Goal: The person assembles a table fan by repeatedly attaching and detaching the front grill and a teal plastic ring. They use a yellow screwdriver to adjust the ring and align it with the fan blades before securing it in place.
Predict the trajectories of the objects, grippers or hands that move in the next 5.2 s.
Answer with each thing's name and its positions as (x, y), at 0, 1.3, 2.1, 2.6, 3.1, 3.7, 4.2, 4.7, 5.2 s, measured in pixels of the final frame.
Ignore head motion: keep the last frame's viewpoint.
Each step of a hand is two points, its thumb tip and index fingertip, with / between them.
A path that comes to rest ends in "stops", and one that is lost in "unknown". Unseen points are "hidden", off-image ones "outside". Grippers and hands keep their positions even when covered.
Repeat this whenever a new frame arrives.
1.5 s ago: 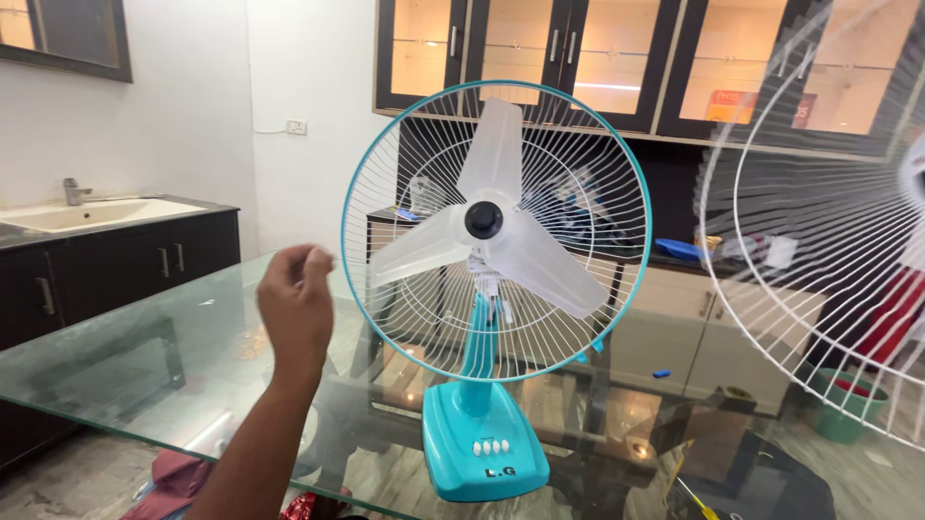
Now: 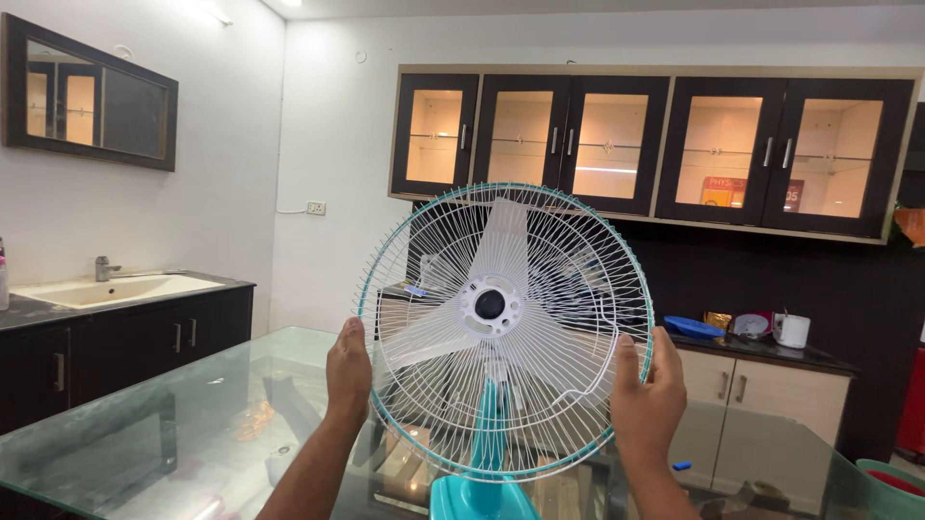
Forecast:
white wire front grill: (499, 325) (499, 321) (498, 320) (496, 316) (492, 307) (488, 305) stops
left hand: (354, 321)/(360, 317) (357, 316)/(363, 314) (360, 319)/(362, 313) (358, 324)/(356, 318) (367, 343)/(368, 340) (367, 352)/(371, 350) (374, 393)/(381, 389) (409, 422)/(418, 421) (431, 422)/(441, 428)
right hand: (626, 337)/(657, 329) (618, 333)/(650, 327) (619, 337)/(652, 327) (612, 345)/(650, 331) (606, 351)/(642, 334) (609, 355)/(646, 338) (668, 408)/(692, 391) outside/(742, 514) outside

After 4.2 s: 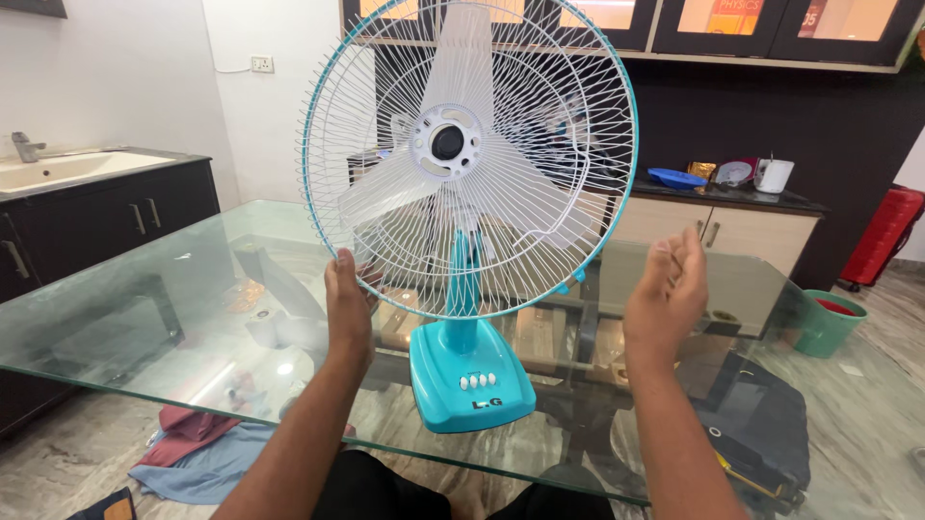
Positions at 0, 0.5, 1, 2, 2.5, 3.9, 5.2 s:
white wire front grill: (460, 150) (458, 151) (454, 148) (448, 150) (439, 151) stops
teal table fan: (462, 212) (471, 215) (476, 214) (482, 214) (479, 220) (457, 220) (454, 218)
yellow screwdriver: hidden (692, 429) (689, 425) (668, 364) (627, 320) (574, 307) (611, 234)
left hand: (341, 255)/(351, 253) (381, 281)/(394, 282) (405, 280)/(420, 287) (373, 264)/(412, 252) (351, 254)/(401, 246) (368, 274)/(391, 269) (373, 271)/(394, 268)
right hand: (660, 247)/(687, 228) (725, 356)/(717, 342) (707, 432)/(734, 426) (682, 374)/(679, 361) (632, 327)/(630, 309) (551, 302)/(548, 304) (559, 309)/(592, 245)

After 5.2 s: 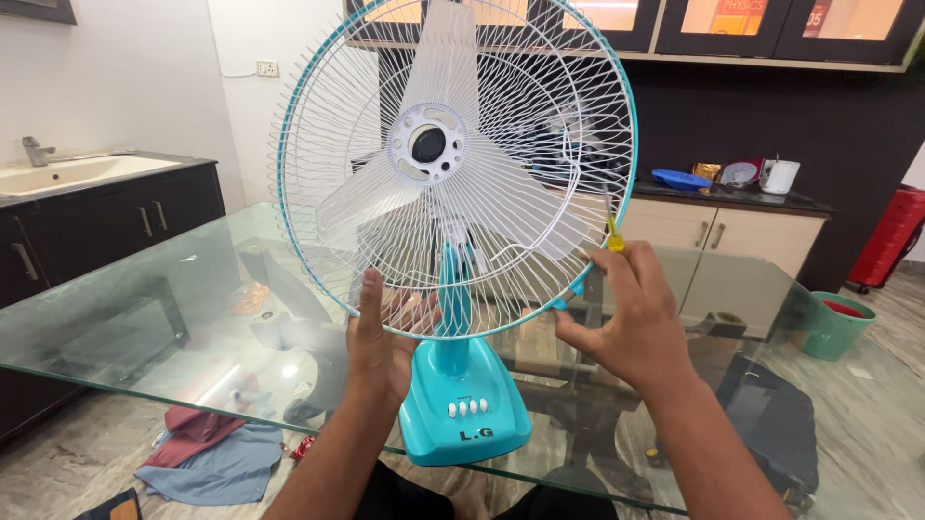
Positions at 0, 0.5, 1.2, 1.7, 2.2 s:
left hand: (371, 276)/(394, 273) (364, 275)/(385, 277) (359, 272)/(379, 275) (364, 264)/(384, 275) (388, 260)/(395, 266)
right hand: (561, 316)/(595, 251) (566, 313)/(586, 260) (578, 295)/(589, 248) (597, 271)/(602, 261) (563, 206)/(556, 223)

